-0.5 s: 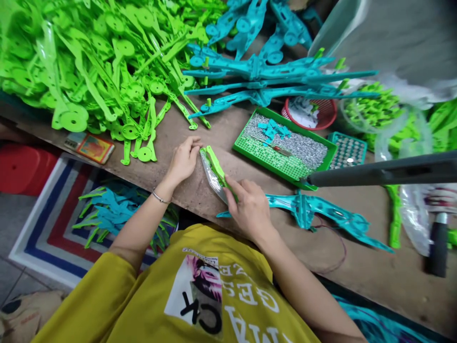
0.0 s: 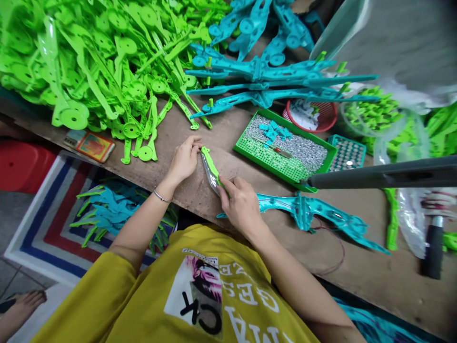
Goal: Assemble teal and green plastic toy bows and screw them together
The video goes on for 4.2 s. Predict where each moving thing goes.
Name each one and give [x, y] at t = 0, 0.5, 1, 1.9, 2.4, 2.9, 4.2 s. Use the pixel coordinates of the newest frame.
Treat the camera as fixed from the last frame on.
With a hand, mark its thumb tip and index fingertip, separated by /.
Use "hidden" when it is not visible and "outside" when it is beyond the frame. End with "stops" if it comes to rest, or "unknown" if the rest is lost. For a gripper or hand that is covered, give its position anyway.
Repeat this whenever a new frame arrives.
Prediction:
green bow limb cover: [212, 168] [214, 171] [218, 180] [232, 185] [232, 181] [232, 180] [240, 182]
green bow limb with clear blade: [211, 178] [212, 181] [213, 185] [224, 188] [221, 182] [221, 180] [231, 187]
left hand: [196, 147]/[203, 139] [207, 152]/[205, 141] [207, 153]/[206, 144] [225, 166]/[221, 170] [249, 189]/[235, 186] unknown
right hand: [220, 186]/[217, 177] [222, 186]/[219, 180] [213, 173]/[212, 164] [213, 170]/[219, 169] [239, 191]/[237, 192] [249, 207]/[243, 201] [257, 207]/[249, 197]

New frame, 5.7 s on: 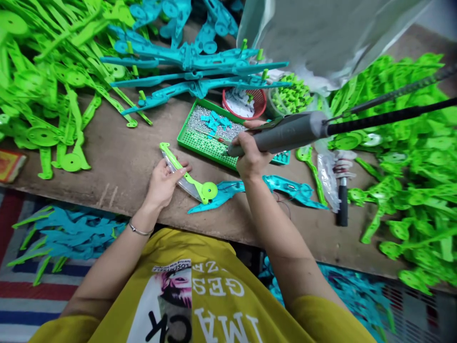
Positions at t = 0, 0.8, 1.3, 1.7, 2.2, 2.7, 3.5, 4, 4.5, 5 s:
gray electric screwdriver: [282, 134] [295, 221] [279, 173] [270, 147] [262, 124] [249, 118] [230, 162] [259, 117] [242, 116] [248, 103]
left hand: [189, 169]/[177, 160] [188, 170]/[178, 161] [188, 169]/[177, 162] [188, 170]/[176, 163] [182, 163]/[177, 162] [183, 163]/[178, 162] [186, 168]/[179, 165] [189, 171]/[178, 164] [182, 164]/[171, 156] [170, 148]/[166, 146]
right hand: [242, 130]/[242, 126] [229, 200]/[230, 192] unknown

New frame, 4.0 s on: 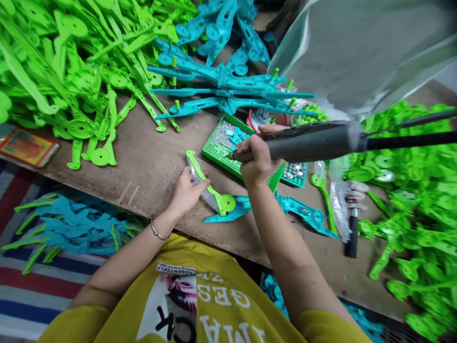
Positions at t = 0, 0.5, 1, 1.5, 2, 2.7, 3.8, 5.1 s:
green bow limb cover: [207, 186] [209, 181] [206, 180] [200, 175] [206, 184] [241, 195] [194, 178] [232, 196]
green bow limb with clear blade: [206, 195] [207, 190] [203, 187] [197, 183] [202, 192] [235, 201] [190, 185] [215, 195]
teal bow body: [280, 204] [280, 204] [280, 204] [280, 204] [280, 204] [286, 211] [234, 205] [240, 200]
gray electric screwdriver: [303, 144] [281, 138] [302, 128] [232, 116] [235, 123] [448, 204] [385, 191] [384, 191]
left hand: [212, 181]/[200, 172] [207, 173]/[195, 163] [197, 155]/[191, 152] [200, 153]/[192, 153] [199, 155]/[192, 154] [245, 222]/[246, 193] [190, 205]/[199, 183] [261, 228]/[260, 230]
right hand: [254, 138]/[251, 147] [240, 136]/[245, 134] [237, 127]/[237, 127] [194, 123]/[198, 124] [190, 129]/[192, 127] [332, 186]/[327, 175] [308, 179]/[301, 164] [322, 293]/[304, 279]

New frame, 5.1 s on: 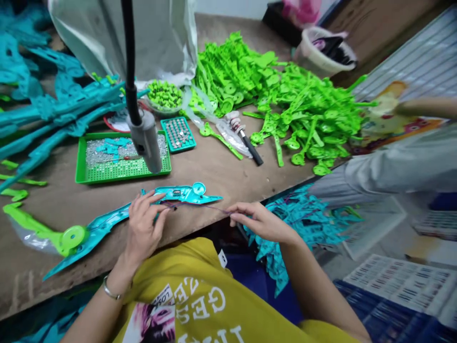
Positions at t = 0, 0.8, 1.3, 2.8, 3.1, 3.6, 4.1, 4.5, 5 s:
teal bow body: [145, 200] [149, 205] stops
green bow limb half: hidden [268, 130] hidden [212, 177] [213, 179] [214, 184] stops
thin red and blue wire: [134, 244] [134, 244] [134, 244] [134, 244] [134, 244] [134, 244] [134, 244] [139, 249] [175, 230]
left hand: [166, 211]/[168, 212] [142, 215]/[141, 207] [144, 228]/[149, 218] [199, 213]/[203, 208] [200, 213]/[203, 212] [200, 213]/[201, 213] [188, 234]/[192, 228] [142, 257]/[139, 260] [141, 225]/[132, 226]
right hand: [230, 218]/[223, 217] [240, 146]/[234, 144] unknown

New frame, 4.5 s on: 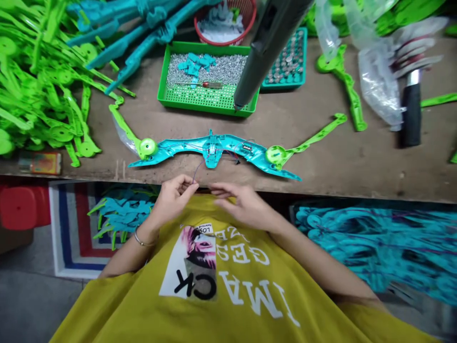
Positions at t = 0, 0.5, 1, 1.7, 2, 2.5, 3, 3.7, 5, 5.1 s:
teal bow body: [212, 149] [212, 149] [212, 149] [212, 149] [212, 149] [187, 146] [174, 145] stops
green bow limb half: [303, 146] [303, 146] [303, 146] [303, 146] [303, 146] [271, 154] [256, 157] stops
thin red and blue wire: [195, 178] [239, 175] [293, 168] [313, 131] [305, 132] [272, 142] [240, 147] [216, 124] stops
left hand: [198, 185]/[194, 187] [209, 155]/[197, 155] [300, 176]/[302, 167] [308, 149]/[312, 140] [307, 188]/[314, 173] [262, 182]/[262, 167] [257, 194]/[254, 161] [255, 192]/[257, 163] stops
right hand: [216, 201]/[210, 191] [274, 195]/[262, 191] [322, 170]/[307, 169] [319, 143]/[332, 132] [313, 137]/[325, 121] [287, 147]/[299, 135] [255, 155]/[262, 145] [257, 155]/[260, 148] [267, 157]/[255, 154] [266, 157]/[255, 150]

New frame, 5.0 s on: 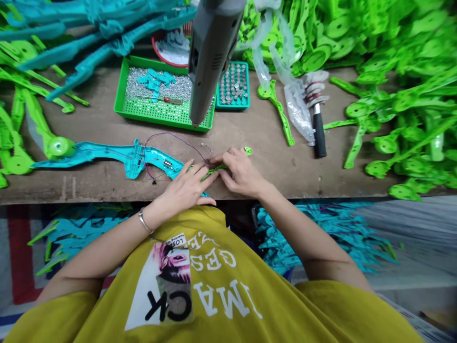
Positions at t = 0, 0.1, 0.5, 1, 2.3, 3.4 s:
green bow limb half: [218, 169] [219, 170] [216, 174] [214, 172] [226, 165] [230, 162]
thin red and blue wire: [175, 137] [175, 136] [174, 140] [166, 182] [158, 184] [158, 185]
left hand: [214, 204]/[218, 173] [214, 203]/[218, 173] [214, 203]/[215, 176] [221, 208]/[220, 189] [210, 179]/[219, 171] [212, 179]/[219, 173]
right hand: [224, 170]/[214, 167] [224, 170]/[214, 164] [219, 171]/[213, 169] [221, 170]/[216, 172] [228, 168]/[227, 172] [238, 163]/[236, 165]

